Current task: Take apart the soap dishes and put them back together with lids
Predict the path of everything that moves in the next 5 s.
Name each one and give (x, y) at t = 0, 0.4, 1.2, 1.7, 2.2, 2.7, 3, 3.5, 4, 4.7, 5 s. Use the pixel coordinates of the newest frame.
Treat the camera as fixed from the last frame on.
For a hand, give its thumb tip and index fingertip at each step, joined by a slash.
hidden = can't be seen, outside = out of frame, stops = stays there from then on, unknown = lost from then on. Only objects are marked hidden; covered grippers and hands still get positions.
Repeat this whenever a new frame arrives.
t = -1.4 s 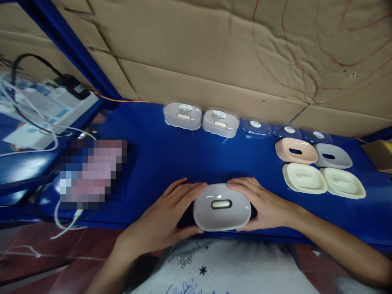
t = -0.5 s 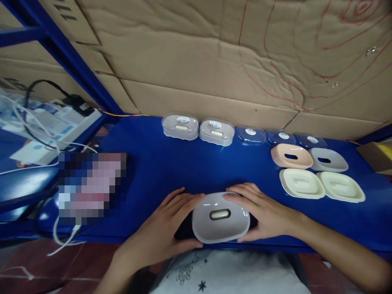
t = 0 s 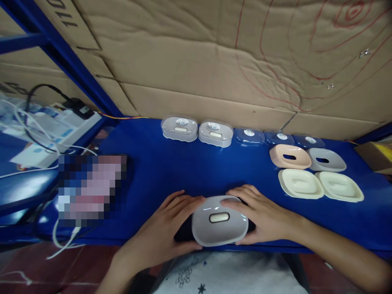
gray slotted soap dish: (219, 220) (218, 216) (216, 212) (218, 211) (218, 208) (220, 213) (220, 213) (219, 213) (218, 213) (221, 207) (230, 185)
clear lid with sticker: (249, 136) (249, 136) (246, 155) (225, 192) (209, 229) (209, 230) (221, 218) (220, 212) (220, 212) (222, 205) (231, 184)
left hand: (199, 245)/(207, 203) (195, 234)/(205, 199) (190, 228)/(203, 199) (192, 229)/(204, 194) (199, 229)/(205, 194) (201, 232)/(207, 195) (198, 232)/(203, 195) (198, 230)/(202, 192) (197, 228)/(206, 197) (197, 227)/(202, 192) (196, 227)/(203, 195)
right hand: (236, 244)/(221, 204) (249, 167)/(245, 145) (249, 170)/(252, 154) (231, 227)/(230, 183) (235, 231)/(222, 195) (232, 242)/(215, 206) (238, 239)/(229, 201) (230, 239)/(222, 197) (229, 238)/(220, 197) (233, 229)/(223, 190) (239, 208)/(234, 172)

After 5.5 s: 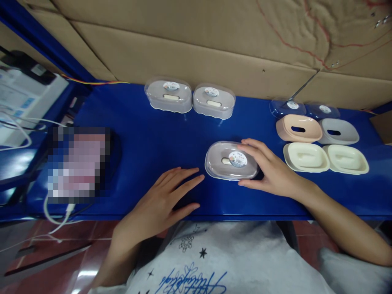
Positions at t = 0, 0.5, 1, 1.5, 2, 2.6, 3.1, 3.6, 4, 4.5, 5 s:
gray slotted soap dish: (231, 161) (231, 161) (236, 154) (248, 121) (252, 108) stops
clear lid with sticker: (232, 159) (233, 160) (237, 152) (250, 118) (253, 104) stops
cream soap dish base: (306, 158) (306, 158) (306, 158) (306, 158) (306, 158) (300, 155) (299, 156) (299, 156) (300, 161) (299, 161) (244, 163)
peach slotted soap dish: (299, 129) (299, 129) (299, 129) (299, 129) (299, 129) (299, 129) (299, 129) (302, 128) (295, 131) (293, 132) (291, 132)
left hand: (196, 202)/(204, 178) (195, 202)/(204, 179) (195, 202)/(204, 180) (192, 198)/(201, 178) (202, 182)/(208, 166) (204, 178)/(208, 163) (204, 178)/(208, 163) (204, 177)/(207, 163) (204, 177)/(208, 163) (204, 177)/(208, 162) (228, 180)/(237, 165)
right hand: (239, 183)/(236, 146) (239, 183)/(236, 146) (244, 173)/(241, 139) (255, 131)/(255, 108) (261, 118)/(265, 87) (287, 161)/(278, 148) (285, 149)/(280, 136) (282, 145)/(288, 122) (272, 153)/(274, 128) (291, 159)/(280, 157) (286, 148)/(274, 135)

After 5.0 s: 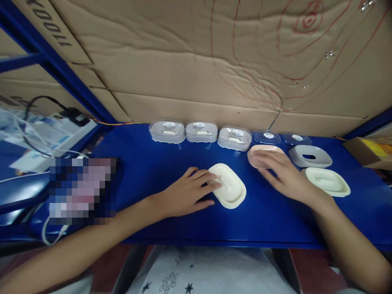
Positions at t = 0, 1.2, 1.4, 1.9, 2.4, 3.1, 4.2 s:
cream soap dish base: (227, 185) (219, 191) (220, 193) (222, 195) (223, 199) (223, 201) hidden
peach slotted soap dish: (266, 157) (254, 164) (249, 164) (226, 185) stops
left hand: (213, 202)/(221, 188) (209, 212)/(218, 168) (212, 212)/(215, 163) (217, 213)/(216, 161) (217, 209)/(222, 174) (215, 212)/(223, 176) (213, 207)/(220, 178)
right hand: (260, 170)/(250, 160) (256, 178)/(252, 154) (251, 184)/(249, 152) (231, 204)/(228, 168) (230, 206)/(228, 168) (229, 211)/(221, 180) (263, 151)/(262, 141)

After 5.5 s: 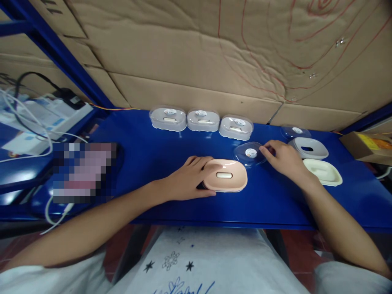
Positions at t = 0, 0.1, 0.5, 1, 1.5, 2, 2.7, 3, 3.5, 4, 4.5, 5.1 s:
peach slotted soap dish: (225, 176) (224, 175) (228, 194) (226, 191) (226, 180) (226, 177) stops
clear lid with sticker: (249, 154) (249, 154) (245, 157) (239, 159) (243, 155) (227, 175) stops
left hand: (214, 194)/(223, 170) (214, 193)/(223, 169) (212, 215)/(230, 169) (213, 215)/(226, 164) (215, 204)/(219, 151) (216, 200)/(218, 150) (216, 200)/(222, 157) (215, 200)/(222, 158) (219, 197)/(223, 158) (219, 197)/(223, 155) (218, 194)/(226, 159) (220, 196)/(225, 159)
right hand: (261, 148)/(261, 149) (258, 150)/(258, 149) (249, 164)/(246, 146) (245, 173)/(241, 149) (245, 171)/(245, 146) (233, 194)/(230, 163) (232, 196)/(230, 165) (232, 196)/(229, 164) (232, 195)/(230, 163) (233, 194)/(229, 162) (232, 193)/(228, 161) (236, 193)/(230, 161)

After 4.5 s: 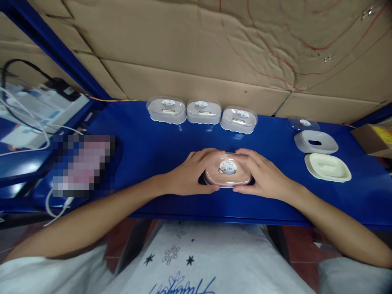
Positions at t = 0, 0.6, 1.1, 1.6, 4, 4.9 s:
peach slotted soap dish: (228, 170) (229, 170) (248, 161) (280, 139) (275, 127) (275, 127)
clear lid with sticker: (228, 167) (229, 167) (249, 158) (281, 135) (277, 122) (277, 122)
cream soap dish base: (328, 167) (328, 167) (328, 167) (328, 167) (328, 168) (239, 166)
gray slotted soap dish: (316, 142) (316, 142) (316, 142) (316, 142) (316, 142) (304, 143)
left hand: (219, 189)/(227, 153) (221, 191)/(226, 153) (218, 186)/(227, 161) (216, 185)/(224, 169) (216, 184)/(225, 165) (216, 184)/(226, 165)
right hand: (234, 189)/(229, 156) (238, 189)/(232, 156) (259, 176)/(253, 147) (282, 148)/(288, 130) (310, 154)/(312, 149) (291, 140)/(287, 139)

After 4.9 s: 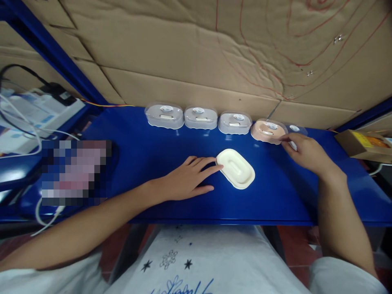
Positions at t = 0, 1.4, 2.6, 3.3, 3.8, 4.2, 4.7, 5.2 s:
cream soap dish base: (235, 168) (224, 188) (225, 186) hidden hidden hidden hidden hidden
gray slotted soap dish: (293, 146) (237, 174) (227, 181) (225, 178) stops
clear lid with sticker: (295, 130) (295, 130) (295, 130) (294, 130) (294, 137) (286, 133) (226, 173) (224, 174)
left hand: (213, 187)/(223, 168) (213, 195)/(224, 158) (216, 200)/(224, 160) (213, 198)/(221, 163) (211, 202)/(223, 163) (214, 202)/(221, 154) (218, 199)/(219, 150) (217, 200)/(222, 157)
right hand: (282, 144)/(279, 143) (240, 193)/(230, 168) (227, 201)/(218, 177) (281, 136)/(285, 130) (283, 143)/(297, 132) (278, 138)/(289, 114) (226, 191)/(225, 158) (224, 192)/(221, 160)

